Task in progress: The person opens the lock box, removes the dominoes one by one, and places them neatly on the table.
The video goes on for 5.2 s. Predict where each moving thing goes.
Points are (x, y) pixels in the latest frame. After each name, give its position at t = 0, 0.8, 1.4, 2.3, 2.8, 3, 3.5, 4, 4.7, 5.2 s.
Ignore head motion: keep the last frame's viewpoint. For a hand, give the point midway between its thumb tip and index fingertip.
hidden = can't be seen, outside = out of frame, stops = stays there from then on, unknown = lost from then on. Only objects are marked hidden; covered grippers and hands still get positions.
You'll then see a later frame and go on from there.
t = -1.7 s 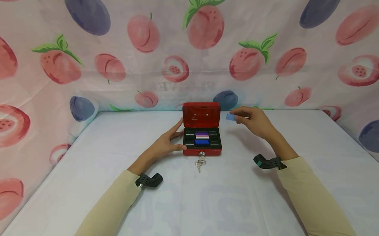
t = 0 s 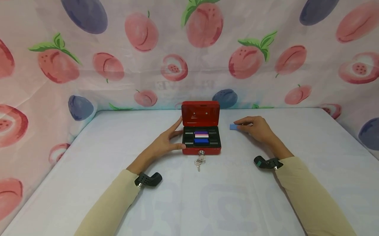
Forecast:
right hand: (237, 125) (237, 129) (237, 130) (236, 129) (236, 130) (236, 130) (236, 125) (229, 121) (217, 126) (209, 132)

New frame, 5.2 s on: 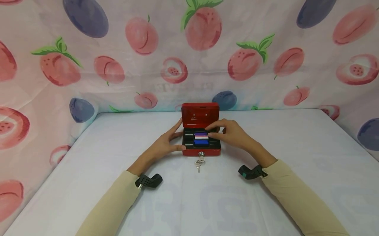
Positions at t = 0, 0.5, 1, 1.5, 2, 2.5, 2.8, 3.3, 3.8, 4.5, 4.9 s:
pink domino: (201, 136) (201, 136) (201, 136) (200, 137) (200, 136) (200, 136) (201, 136) (205, 129) (211, 125) (224, 120) (229, 119)
right hand: (208, 133) (204, 137) (203, 138) (202, 138) (202, 137) (203, 136) (203, 135) (208, 128) (214, 123) (226, 117) (231, 116)

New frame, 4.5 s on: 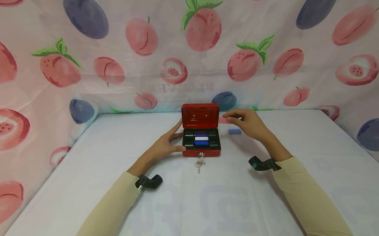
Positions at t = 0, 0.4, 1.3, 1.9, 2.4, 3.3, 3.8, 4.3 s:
pink domino: (224, 121) (229, 119) (242, 118) (246, 122) (247, 127) (247, 130) stops
right hand: (226, 118) (230, 117) (243, 116) (248, 119) (249, 124) (248, 128) stops

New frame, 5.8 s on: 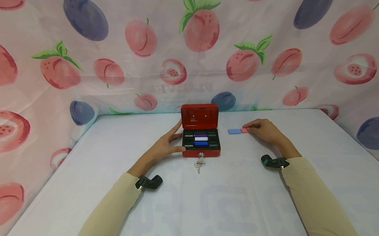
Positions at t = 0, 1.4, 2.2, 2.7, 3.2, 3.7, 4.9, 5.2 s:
right hand: (246, 128) (238, 112) (213, 115) (205, 126) (203, 131) stops

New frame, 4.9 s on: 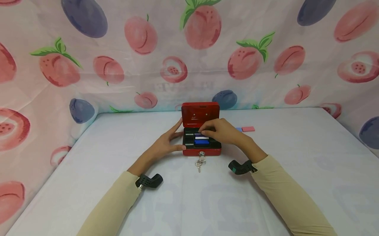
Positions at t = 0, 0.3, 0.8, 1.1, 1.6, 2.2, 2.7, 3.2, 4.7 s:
purple domino: (200, 134) (200, 134) (200, 134) (200, 134) (200, 134) (199, 136) (199, 134) (200, 133) (229, 125)
right hand: (202, 133) (202, 132) (201, 132) (201, 132) (200, 135) (200, 137) (200, 134) (201, 131) (230, 124)

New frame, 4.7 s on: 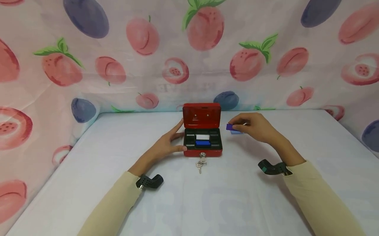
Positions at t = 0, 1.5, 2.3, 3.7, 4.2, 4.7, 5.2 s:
purple domino: (231, 127) (237, 138) stops
right hand: (232, 126) (238, 138) (240, 138) (243, 136) (243, 136) (243, 136) (243, 132)

